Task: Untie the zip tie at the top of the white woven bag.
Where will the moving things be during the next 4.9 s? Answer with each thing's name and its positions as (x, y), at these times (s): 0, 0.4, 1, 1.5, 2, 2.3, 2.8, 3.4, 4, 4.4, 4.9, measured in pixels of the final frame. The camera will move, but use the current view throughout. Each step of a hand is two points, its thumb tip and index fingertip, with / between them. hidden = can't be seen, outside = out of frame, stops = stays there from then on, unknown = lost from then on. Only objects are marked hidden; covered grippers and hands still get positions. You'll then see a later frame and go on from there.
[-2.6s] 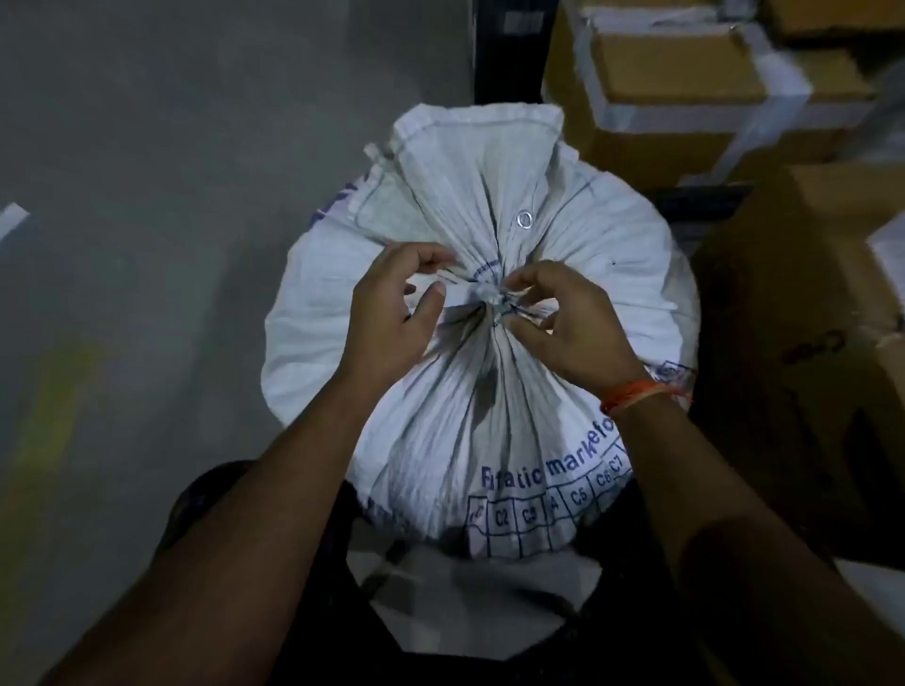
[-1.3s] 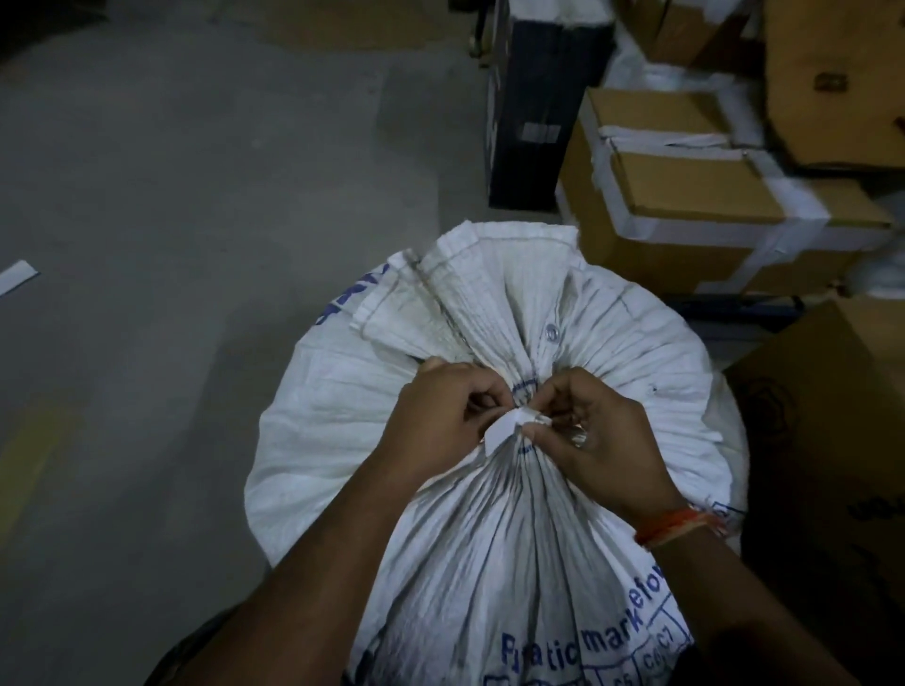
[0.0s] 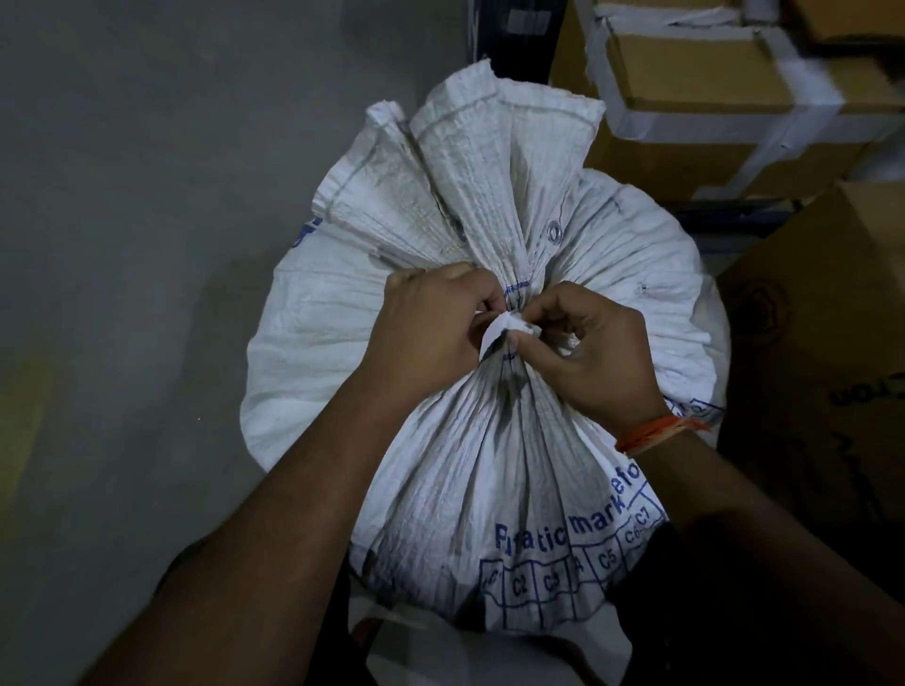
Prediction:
white zip tie: (509, 324) (506, 325) (502, 330) (516, 337) (517, 340) (517, 340) (514, 340) stops
left hand: (499, 323)/(497, 314) (500, 317)/(497, 321) (485, 326)/(494, 325) (495, 331)/(501, 329) (498, 334)/(502, 332) (499, 333)/(506, 332) (496, 335)/(500, 332) (498, 339)/(500, 339) (501, 339)/(506, 332) (502, 347)/(506, 337) (491, 349)/(495, 346)
right hand: (518, 332)/(530, 325) (520, 334)/(527, 324) (513, 338)/(523, 328) (522, 348)/(530, 335) (522, 350)/(525, 337) (521, 350)/(523, 336) (516, 348)/(522, 337) stops

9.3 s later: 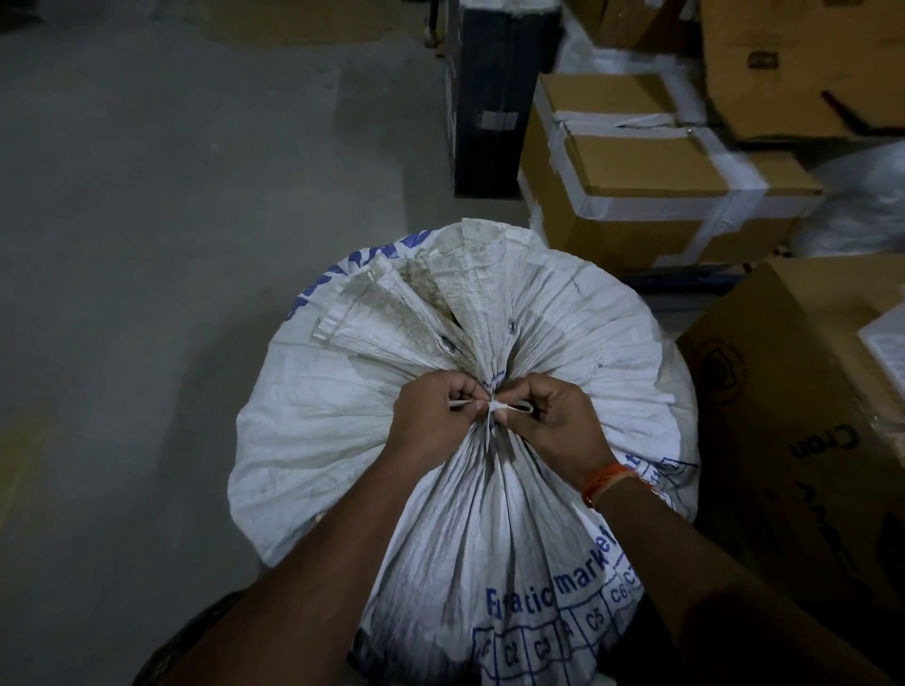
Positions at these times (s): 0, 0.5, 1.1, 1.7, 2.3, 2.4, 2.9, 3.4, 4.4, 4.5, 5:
right hand: (497, 413)/(502, 403) (497, 410)/(501, 401) (497, 407)/(501, 400) (497, 409)/(501, 401) (497, 409)/(501, 402) (496, 410)/(501, 402) (497, 410)/(501, 401) (497, 410)/(501, 402) (496, 409)/(501, 401) (497, 408)/(501, 400) (518, 421)/(524, 419)

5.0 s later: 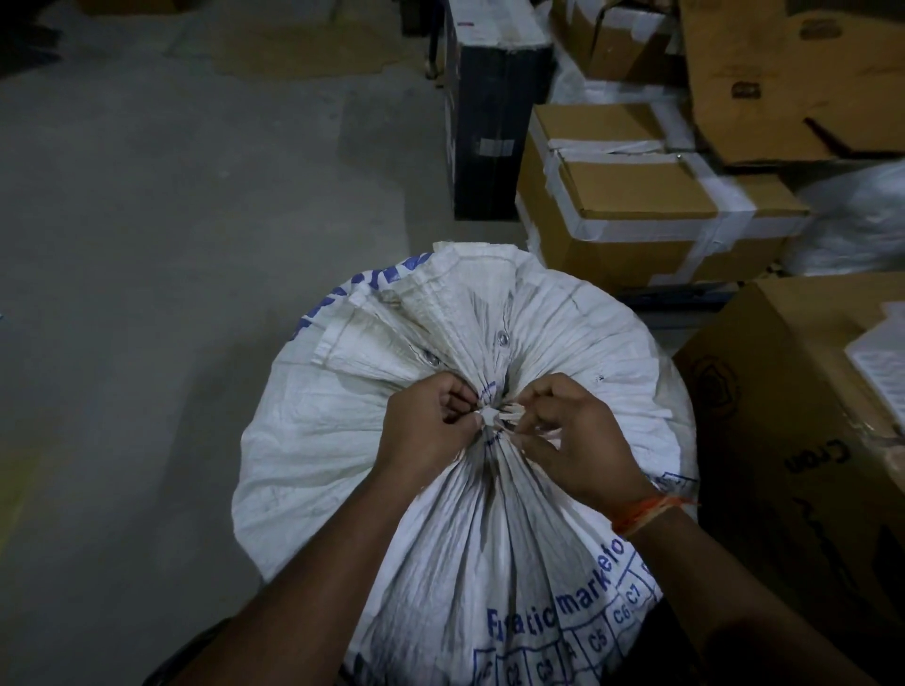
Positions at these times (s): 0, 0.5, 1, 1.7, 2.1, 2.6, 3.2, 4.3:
right hand: (516, 438)/(522, 436) (512, 444)/(532, 435) (513, 423)/(512, 425) (508, 425)/(509, 419) (506, 424)/(507, 418) (501, 426)/(500, 423) (494, 424)/(499, 417) (493, 426)/(501, 429)

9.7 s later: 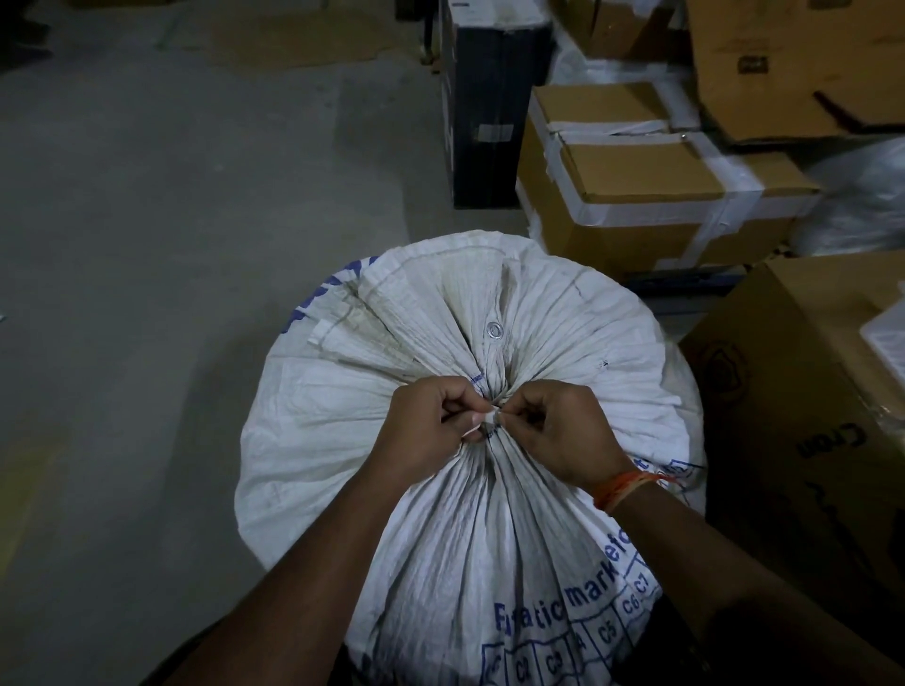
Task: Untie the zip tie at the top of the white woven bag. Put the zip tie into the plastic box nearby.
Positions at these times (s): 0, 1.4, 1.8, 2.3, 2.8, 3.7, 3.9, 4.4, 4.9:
white zip tie: (491, 417) (499, 414) (499, 410) (495, 411) (517, 424) (661, 514) (666, 513) (724, 508) (696, 495)
left hand: (474, 418)/(486, 414) (479, 413)/(489, 410) (482, 412)/(487, 406) (479, 413)/(483, 406) (416, 414)/(434, 397) (598, 449)/(623, 446) (589, 442)/(612, 423) (622, 439)/(686, 433) (675, 463)/(678, 442)
right hand: (502, 420)/(507, 422) (519, 430)/(523, 425) (506, 415)/(514, 416) (494, 424)/(497, 396) (589, 468)/(581, 452) (708, 610)/(716, 568) (734, 607)/(767, 605) (818, 569)/(858, 597) (834, 558)/(851, 535)

